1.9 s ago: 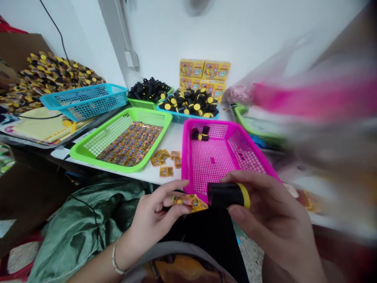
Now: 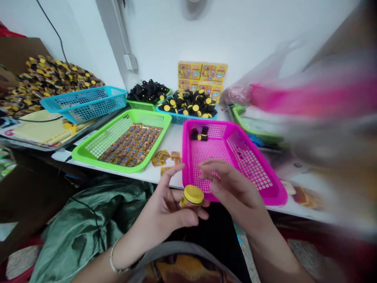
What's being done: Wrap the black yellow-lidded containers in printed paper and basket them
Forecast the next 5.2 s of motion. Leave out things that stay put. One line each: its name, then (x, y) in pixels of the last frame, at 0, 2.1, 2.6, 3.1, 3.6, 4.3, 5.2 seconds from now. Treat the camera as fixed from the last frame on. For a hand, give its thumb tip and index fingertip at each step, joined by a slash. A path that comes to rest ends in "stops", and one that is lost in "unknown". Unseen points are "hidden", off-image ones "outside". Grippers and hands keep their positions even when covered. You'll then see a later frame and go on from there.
black container with yellow lid: (192, 198) (178, 229) (188, 210) (187, 209) (184, 216) (188, 198) hidden
black container with yellow lid: (203, 138) (203, 138) (203, 138) (203, 138) (203, 138) (203, 138) (205, 145)
yellow printed wrapper sleeve: (188, 204) hidden (183, 214) (182, 212) (185, 208) (188, 202) hidden
left hand: (202, 219)/(187, 168) outside/(216, 193) (215, 236)/(185, 172) (210, 231)/(183, 172) (203, 253)/(193, 176) (193, 223)/(186, 176) (138, 151)/(141, 153)
right hand: (207, 189)/(201, 174) (191, 247)/(176, 237) (195, 228)/(189, 214) (192, 231)/(187, 214) (195, 238)/(182, 225) (190, 209)/(186, 191) (199, 145)/(198, 140)

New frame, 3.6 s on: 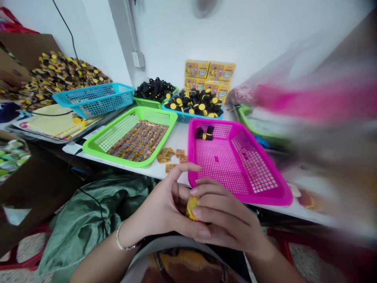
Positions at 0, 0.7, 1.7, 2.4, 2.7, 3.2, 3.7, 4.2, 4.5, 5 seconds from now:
black container with yellow lid: (193, 208) (196, 192) hidden hidden hidden hidden hidden hidden hidden hidden
black container with yellow lid: (210, 130) (210, 130) (211, 136) (228, 175) (247, 185) (242, 187) (213, 191) (204, 195) (199, 189) (194, 201)
black container with yellow lid: (208, 137) (208, 137) (210, 144) (215, 172) stops
yellow printed wrapper sleeve: (170, 167) (170, 167) (170, 167) (175, 174) (178, 175) (199, 195) (200, 200) (197, 197) (199, 191) (196, 206)
left hand: (211, 243)/(201, 172) (201, 216)/(194, 172) (146, 147)/(147, 149) (167, 183)/(180, 179) (166, 176)/(174, 176) (192, 199)/(185, 175) (190, 200)/(202, 172) (200, 209)/(171, 154) (202, 202)/(157, 152) (219, 223)/(187, 156)
right hand: (204, 229)/(192, 215) (196, 203)/(195, 186) (204, 144)/(204, 139) (220, 175)/(217, 176) (240, 186)/(236, 173) (241, 186)/(250, 172) (209, 189)/(217, 179) (201, 196)/(212, 190) (201, 205)/(212, 192) (195, 215)/(197, 197)

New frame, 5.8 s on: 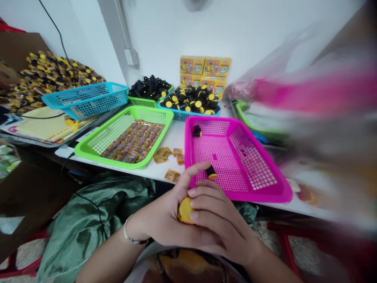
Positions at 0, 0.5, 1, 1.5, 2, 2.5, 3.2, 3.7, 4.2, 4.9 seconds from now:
black container with yellow lid: (187, 211) (126, 144) (123, 152) hidden hidden hidden hidden hidden hidden hidden
black container with yellow lid: (211, 173) (211, 173) (211, 173) (218, 166) (229, 194) (233, 192) (225, 193) (218, 200) (212, 210) (206, 216)
yellow printed wrapper sleeve: (182, 215) (141, 173) (123, 153) hidden hidden hidden hidden hidden hidden hidden
yellow printed wrapper sleeve: (172, 176) (172, 176) (172, 176) (173, 178) (192, 198) (204, 203) (202, 203) (198, 211) (180, 218) (183, 209)
left hand: (213, 249)/(209, 166) (138, 148)/(133, 147) (130, 143)/(129, 144) (166, 189)/(180, 182) (193, 201)/(191, 195) (193, 202)/(174, 158) (189, 201)/(174, 161) (189, 209)/(156, 162) (207, 232)/(153, 162) (196, 223)/(210, 190)
right hand: (208, 230)/(185, 214) (214, 169)/(210, 166) (209, 178)/(204, 179) (220, 175)/(221, 160) (223, 192)/(221, 173) (236, 190)/(226, 166) (233, 189)/(222, 165) (227, 193)/(219, 172) (214, 209)/(216, 186) (207, 217)/(208, 200)

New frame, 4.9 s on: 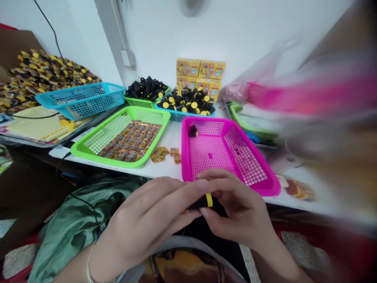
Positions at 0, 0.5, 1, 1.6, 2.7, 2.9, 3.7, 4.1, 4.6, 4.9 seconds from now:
black container with yellow lid: (200, 201) (191, 193) (197, 194) (192, 193) (181, 193) (180, 191) hidden hidden hidden hidden
black container with yellow lid: (193, 129) (193, 129) (193, 129) (193, 129) (193, 129) (193, 129) (192, 130) (195, 140) (210, 152) (229, 161)
black container with yellow lid: (193, 133) (193, 133) (193, 133) (193, 133) (193, 133) (193, 133) (193, 133) (193, 142) (213, 164) (213, 164)
yellow printed wrapper sleeve: (179, 197) (180, 195) (185, 202) (192, 207) hidden hidden hidden hidden hidden hidden
yellow printed wrapper sleeve: hidden hidden hidden hidden hidden hidden (178, 159) (178, 159) (178, 159) (177, 168)
left hand: (192, 214)/(204, 181) (191, 206)/(188, 171) (194, 212)/(196, 189) (200, 196)/(185, 161) (197, 206)/(180, 157) (197, 202)/(172, 161) (128, 145)/(121, 142) (125, 146)/(124, 146) (170, 167)/(175, 168) (177, 184)/(181, 173)
right hand: (202, 209)/(203, 191) (201, 203)/(203, 175) (203, 206)/(203, 182) (194, 209)/(190, 181) (187, 208)/(180, 195) (187, 206)/(180, 195) (190, 136)/(189, 131) (187, 145)/(186, 141) (205, 154)/(197, 146) (227, 167)/(224, 152)

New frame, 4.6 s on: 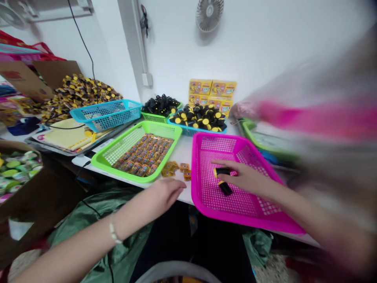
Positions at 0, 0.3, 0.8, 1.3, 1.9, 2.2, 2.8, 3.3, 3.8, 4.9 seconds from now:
black container with yellow lid: (223, 172) (246, 188) (250, 214) (230, 207) (221, 215) (212, 221) (202, 212) (201, 226) (201, 239) (201, 213)
yellow printed wrapper sleeve: (188, 176) (187, 185) (188, 201) (208, 226) (206, 225) (198, 225) (192, 215) (195, 232) hidden (196, 224)
left hand: (181, 186)/(186, 186) (187, 203)/(190, 191) (185, 198)/(182, 200) (200, 222)/(182, 176) (199, 225)/(179, 180) (213, 238)/(182, 180) (208, 232)/(177, 195) (219, 243)/(213, 190) (228, 271)/(221, 190) (224, 225)/(202, 185)
right hand: (217, 173)/(209, 164) (244, 194)/(240, 176) (252, 219)/(255, 205) (240, 203)/(241, 200) (226, 209)/(241, 218) (215, 234)/(242, 244) (200, 256)/(206, 209) (206, 242)/(200, 217) (197, 270)/(200, 233) (206, 255)/(210, 195)

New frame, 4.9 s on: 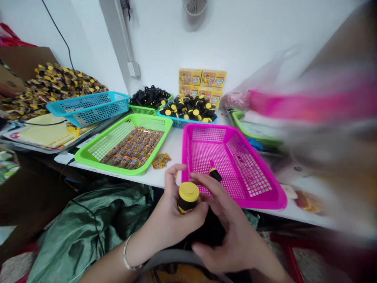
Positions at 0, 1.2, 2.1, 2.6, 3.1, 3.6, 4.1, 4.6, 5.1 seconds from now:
black container with yellow lid: (188, 198) (189, 212) (200, 228) (197, 219) (200, 226) (204, 227) (201, 227) (204, 227) (204, 226)
yellow printed wrapper sleeve: (184, 210) (181, 203) (191, 225) (188, 216) (192, 224) (193, 223) (190, 224) (195, 226) (195, 224)
left hand: (210, 207)/(190, 172) (177, 179)/(177, 182) (207, 253)/(203, 237) (204, 236)/(201, 218) (204, 249)/(181, 206) (211, 257)/(183, 217) (210, 258)/(199, 230) (213, 250)/(208, 234) (215, 252)/(212, 233)
right hand: (194, 237)/(197, 180) (187, 235)/(200, 211) (203, 243)/(209, 213) (202, 242)/(210, 211) (205, 253)/(215, 219) (207, 255)/(219, 218) (206, 256)/(217, 218) (211, 247)/(217, 214) (208, 247)/(217, 215)

